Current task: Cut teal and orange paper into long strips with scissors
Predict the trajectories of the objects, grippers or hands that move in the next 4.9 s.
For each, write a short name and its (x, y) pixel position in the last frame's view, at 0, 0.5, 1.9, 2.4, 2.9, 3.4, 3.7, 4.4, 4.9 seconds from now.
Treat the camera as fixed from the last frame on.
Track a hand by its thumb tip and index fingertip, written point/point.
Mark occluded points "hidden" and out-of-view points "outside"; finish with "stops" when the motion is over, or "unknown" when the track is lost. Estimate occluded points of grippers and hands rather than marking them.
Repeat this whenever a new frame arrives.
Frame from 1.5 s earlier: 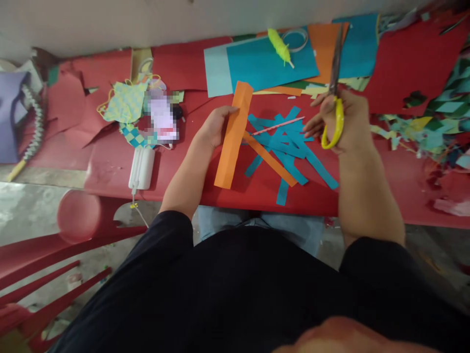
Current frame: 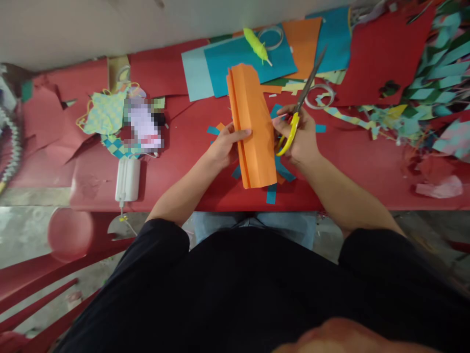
yellow-handled scissors: (298, 108) (263, 144) (257, 152) (255, 151) (259, 151) (262, 148) stops
pleated orange paper sheet: (252, 126) (194, 96) (203, 101) (204, 100) (214, 103) (221, 105) (223, 104) (230, 108) (229, 106)
left hand: (251, 128)/(254, 121) (186, 93)/(194, 91) (200, 101)/(204, 93) (195, 99)/(204, 92) (210, 107)/(217, 102) (217, 110)/(223, 107) (215, 109)/(223, 108) (228, 115)/(230, 109) (228, 117)/(230, 110)
right hand: (273, 116)/(279, 114) (273, 153)/(253, 159) (254, 156)/(253, 168) (246, 159)/(253, 168) (261, 164)/(251, 165) (258, 155)/(258, 172) (255, 157)/(256, 170) (258, 160)/(254, 166) (253, 160)/(251, 164)

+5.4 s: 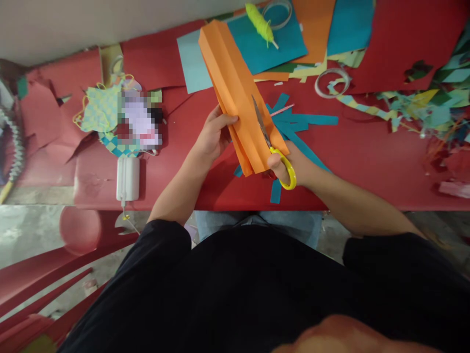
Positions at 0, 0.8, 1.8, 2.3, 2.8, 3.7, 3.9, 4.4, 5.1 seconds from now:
pleated orange paper sheet: (238, 100) (241, 101) (247, 97) (247, 94) (235, 94) (246, 104) (247, 103) (243, 116) (253, 121)
left hand: (237, 116)/(239, 106) (241, 118)/(244, 109) (247, 125)/(250, 113) (250, 125)/(250, 114) (237, 113)/(243, 109) (258, 135)/(260, 125) (258, 133)/(260, 123) (246, 117)/(249, 116) (257, 126)/(259, 124)

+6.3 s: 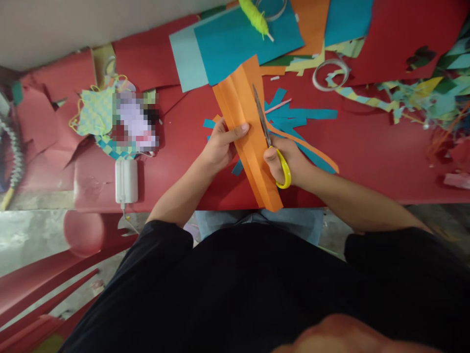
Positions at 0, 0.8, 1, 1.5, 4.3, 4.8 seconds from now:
yellow-handled scissors: (269, 139) (272, 138) (272, 137) (263, 146) (298, 105) (302, 96)
pleated orange paper sheet: (250, 135) (252, 140) (253, 140) (249, 151) (261, 136) (230, 114)
left hand: (250, 121)/(251, 118) (260, 129)/(257, 123) (259, 128)/(256, 122) (242, 110)/(241, 115) (259, 123)/(259, 114) unknown
right hand: (263, 156)/(240, 142) (265, 153)/(255, 150) (264, 150)/(256, 148) (261, 172)/(239, 144) (274, 109)/(280, 113) (268, 114)/(278, 111)

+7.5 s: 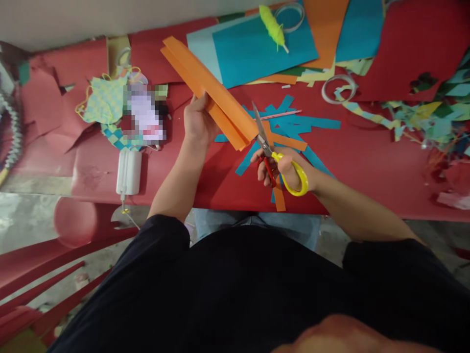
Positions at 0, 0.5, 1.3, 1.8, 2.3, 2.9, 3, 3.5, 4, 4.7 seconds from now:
pleated orange paper sheet: (211, 95) (211, 90) (210, 89) (208, 87) (215, 90) (223, 90) (224, 89) (228, 92) (238, 96) (238, 97)
left hand: (193, 81)/(212, 87) (205, 81)/(220, 88) (208, 77)/(220, 89) (196, 77)/(218, 83) (201, 79)/(220, 90) (231, 93)/(232, 97) (231, 93)/(233, 98) (236, 97)/(235, 101) (245, 108)/(245, 109) (246, 110)/(248, 109)
right hand: (284, 158)/(255, 164) (281, 160)/(255, 160) (272, 160)/(254, 159) (253, 159)/(258, 162) (270, 170)/(259, 163) (272, 160)/(260, 161) (271, 158)/(262, 162) (271, 168)/(259, 161) (268, 164)/(257, 154) (268, 143)/(256, 142)

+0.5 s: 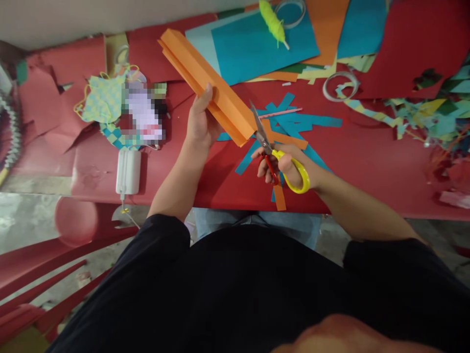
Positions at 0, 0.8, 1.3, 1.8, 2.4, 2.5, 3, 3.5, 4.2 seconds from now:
pleated orange paper sheet: (210, 88) (208, 87) (207, 86) (213, 88) (222, 88) (223, 88) (227, 90) (238, 94) (237, 95)
left hand: (204, 79)/(219, 86) (206, 75)/(219, 87) (194, 75)/(217, 81) (199, 77)/(219, 88) (231, 91)/(232, 96) (230, 91)/(232, 96) (235, 95)/(235, 99) (245, 106)/(245, 108) (245, 109)/(247, 107)
right hand: (281, 159)/(255, 159) (272, 159)/(254, 158) (253, 159)/(257, 161) (270, 170)/(259, 162) (272, 159)/(260, 160) (271, 157)/(262, 161) (271, 168)/(259, 161) (268, 163)/(257, 153) (268, 142)/(256, 141)

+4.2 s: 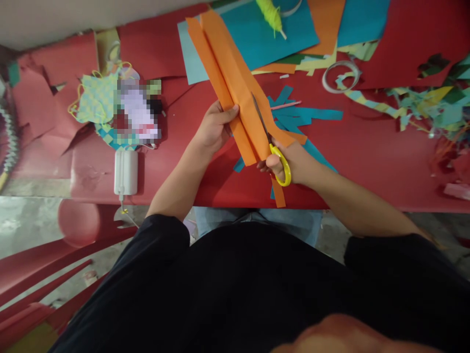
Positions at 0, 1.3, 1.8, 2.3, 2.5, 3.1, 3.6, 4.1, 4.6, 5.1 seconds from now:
pleated orange paper sheet: (232, 89) (241, 95) (245, 97) (244, 100) (248, 107) (248, 99) (243, 108) (244, 119) (246, 119) (246, 113)
left hand: (240, 104)/(243, 102) (250, 117)/(253, 114) (254, 126)/(258, 122) (255, 129)/(259, 123) (258, 136)/(264, 127) (257, 136)/(261, 125) (253, 112)/(254, 110) (252, 112)/(252, 110) (256, 118)/(258, 113) (255, 118)/(257, 113)

